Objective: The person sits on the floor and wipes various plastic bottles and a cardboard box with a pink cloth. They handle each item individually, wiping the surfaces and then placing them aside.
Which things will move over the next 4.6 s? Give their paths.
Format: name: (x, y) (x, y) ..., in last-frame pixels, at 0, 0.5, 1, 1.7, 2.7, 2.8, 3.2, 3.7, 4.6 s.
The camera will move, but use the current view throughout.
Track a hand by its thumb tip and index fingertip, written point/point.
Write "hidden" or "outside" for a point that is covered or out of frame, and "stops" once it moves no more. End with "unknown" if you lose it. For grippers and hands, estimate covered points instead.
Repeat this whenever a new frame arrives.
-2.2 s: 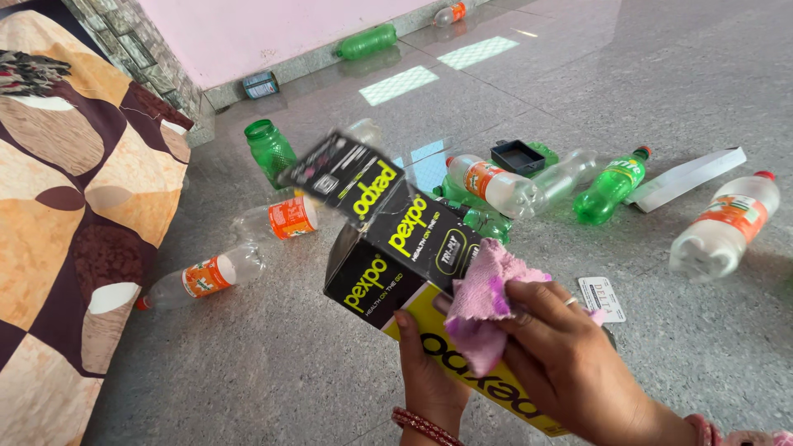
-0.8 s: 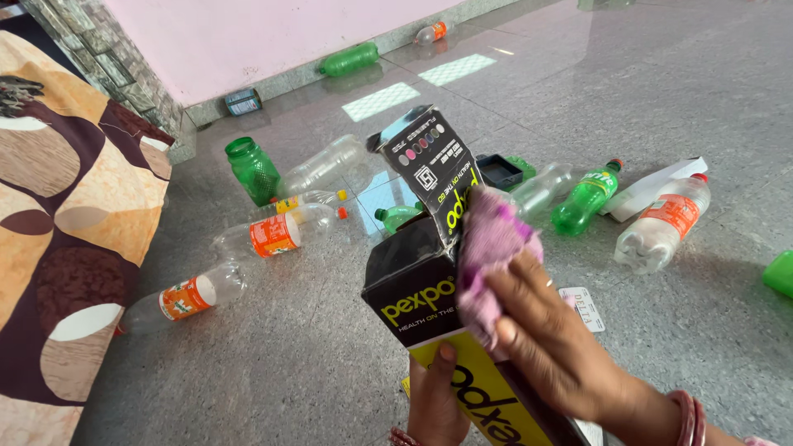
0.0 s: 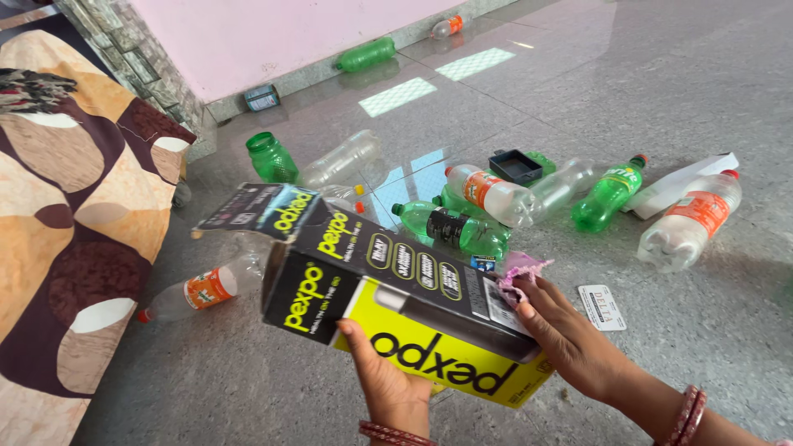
black and yellow Pexpo cardboard box: (403, 310) (509, 322) (400, 307) (415, 315) (477, 320) (479, 325) (418, 306) (402, 299) (411, 303)
pink cloth: (520, 275) (570, 214) (497, 286) (512, 284) (525, 232) (517, 224) (492, 255) (524, 281) (571, 332)
left hand: (343, 329)/(371, 296) (509, 346)/(483, 304) (356, 320)/(374, 290) (369, 310)/(394, 288) (521, 361)/(504, 313) (523, 368)/(505, 313) (441, 334)/(428, 294) (409, 327)/(387, 293) (403, 333)/(393, 299)
right hand: (530, 311)/(521, 281) (595, 284)/(546, 224) (496, 373)/(498, 299) (495, 404)/(503, 293) (541, 368)/(524, 269) (545, 358)/(522, 269) (518, 350)/(498, 297) (524, 317)/(528, 313) (552, 314)/(549, 299)

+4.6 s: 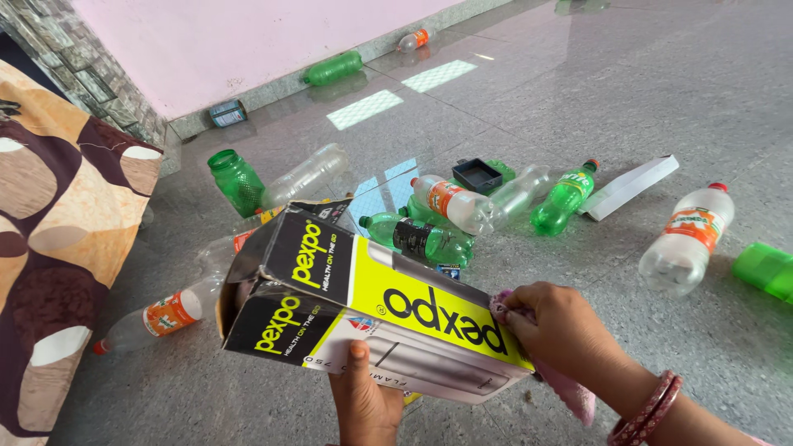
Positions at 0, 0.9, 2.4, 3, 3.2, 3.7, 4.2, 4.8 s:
black and yellow Pexpo cardboard box: (372, 316) (383, 317) (394, 315) (402, 325) (360, 317) (397, 305) (391, 308) (378, 309)
pink cloth: (527, 334) (487, 335) (543, 363) (455, 252) (466, 286) (494, 280) (474, 281) (434, 319)
left hand: (362, 347)/(356, 313) (412, 351)/(389, 319) (385, 350)/(381, 315) (405, 356)/(399, 316) (343, 343)/(345, 307) (375, 350)/(349, 298) (377, 331)/(348, 330) (360, 331)/(348, 322)
right hand: (508, 318)/(506, 303) (459, 334)/(465, 331) (507, 318)/(504, 312) (464, 337)/(463, 270) (474, 327)/(474, 282) (503, 302)/(496, 280) (459, 331)/(458, 315) (450, 381)/(423, 365)

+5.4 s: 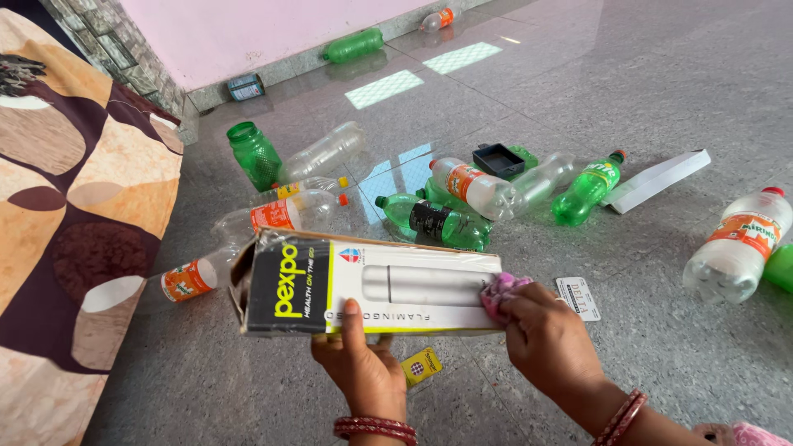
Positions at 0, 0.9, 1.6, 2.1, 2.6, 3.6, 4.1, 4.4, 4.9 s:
black and yellow Pexpo cardboard box: (372, 287) (411, 288) (474, 281) (474, 285) (493, 291) outside outside outside hidden
pink cloth: (502, 295) (474, 251) (554, 276) (534, 235) (566, 289) outside outside outside (718, 245)
left hand: (353, 304)/(341, 305) (415, 306)/(378, 306) (511, 348)/(428, 290) (513, 352)/(429, 290) (532, 373)/(436, 285) outside outside outside (592, 330)/(581, 301)
right hand: (512, 321)/(503, 311) (492, 320)/(470, 287) (519, 333)/(544, 198) (477, 351)/(505, 222) (514, 309)/(546, 219) unknown

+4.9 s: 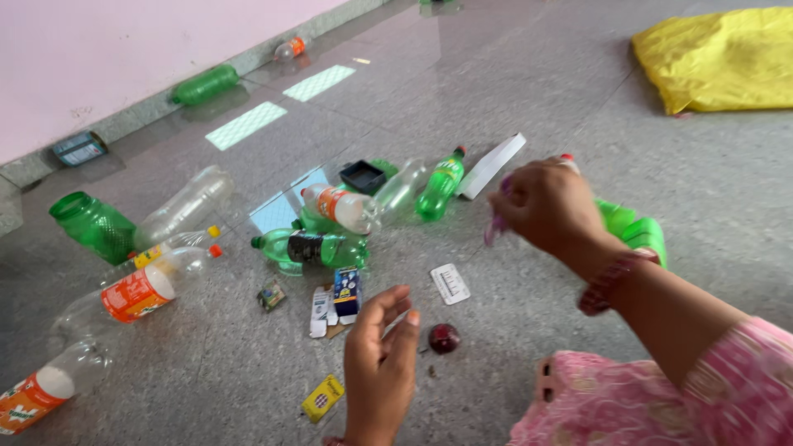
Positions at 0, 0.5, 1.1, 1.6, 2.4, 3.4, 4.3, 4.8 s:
pink cloth: (499, 213) (460, 324) (465, 323) (465, 323) (427, 293) (407, 332) (406, 318) (394, 321)
white printed card: (450, 282) (450, 282) (448, 271) (449, 276) (404, 259) (361, 313) (348, 298) hidden
left hand: (414, 312)/(407, 290) (373, 303)/(371, 290) (378, 308)/(372, 294) (379, 308)/(374, 295) (370, 310)/(365, 301) (334, 311)/(342, 298) (328, 311)/(325, 295) (103, 441)/(111, 422)
right hand: (499, 200)/(514, 208) (445, 302)/(447, 286) (454, 293)/(460, 292) (452, 298)/(465, 291) (423, 259)/(424, 259) (392, 310)/(357, 260) (385, 296)/(369, 236) (353, 316)/(334, 275)

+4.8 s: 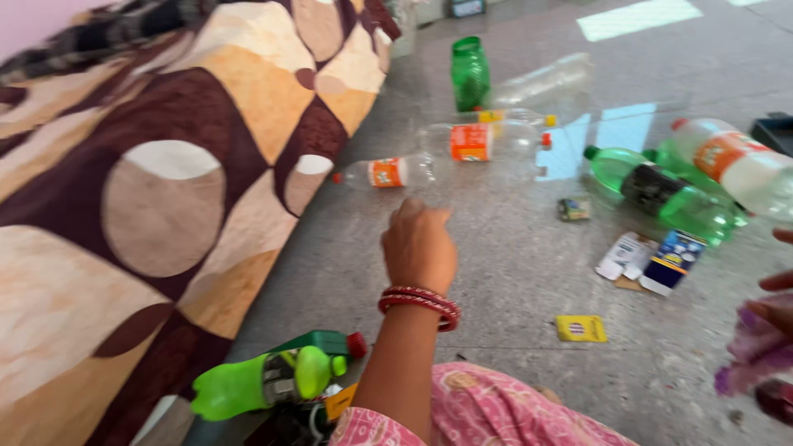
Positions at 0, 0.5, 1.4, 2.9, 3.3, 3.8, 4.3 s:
pink cloth: (758, 341) outside outside outside outside outside (633, 327)
dark red round lid: (776, 399) (776, 399) (776, 399) (660, 354) (642, 338) (662, 320) (543, 253)
left hand: (439, 225)/(446, 217) (332, 284)/(333, 289) (704, 346)/(698, 317) (646, 352)/(662, 335) (651, 332)/(639, 331) (652, 307)/(660, 304) (530, 244)/(548, 238)

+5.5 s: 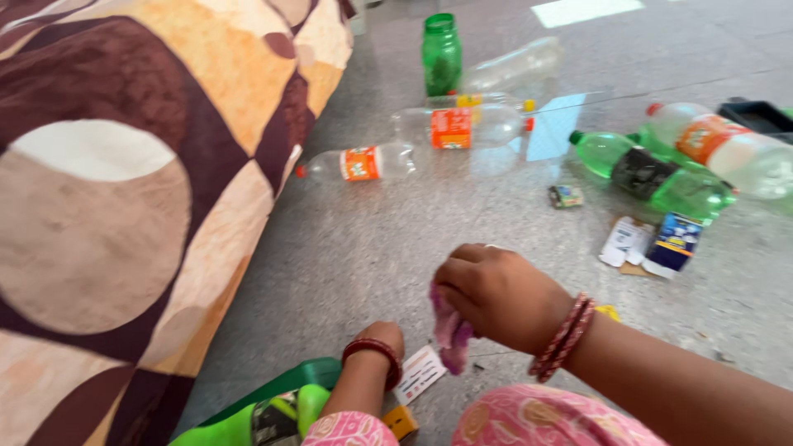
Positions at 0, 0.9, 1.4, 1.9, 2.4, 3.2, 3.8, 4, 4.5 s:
pink cloth: (450, 328) outside outside outside (731, 333) (560, 347) (701, 324) outside outside
small dark blue carton: (672, 244) (672, 244) (678, 244) (679, 261) (637, 257) (404, 380) hidden hidden hidden
left hand: (389, 350)/(389, 346) (720, 301)/(689, 278) (675, 272)/(658, 224) (653, 232)/(647, 264) (625, 281)/(601, 238) (402, 393)/(395, 360) (556, 317)/(535, 281) (659, 313)/(633, 280) (684, 291)/(654, 254)
right hand: (451, 297)/(443, 285) outside outside outside (752, 293)/(745, 275) (558, 306)/(549, 285) (728, 291)/(715, 270) outside outside

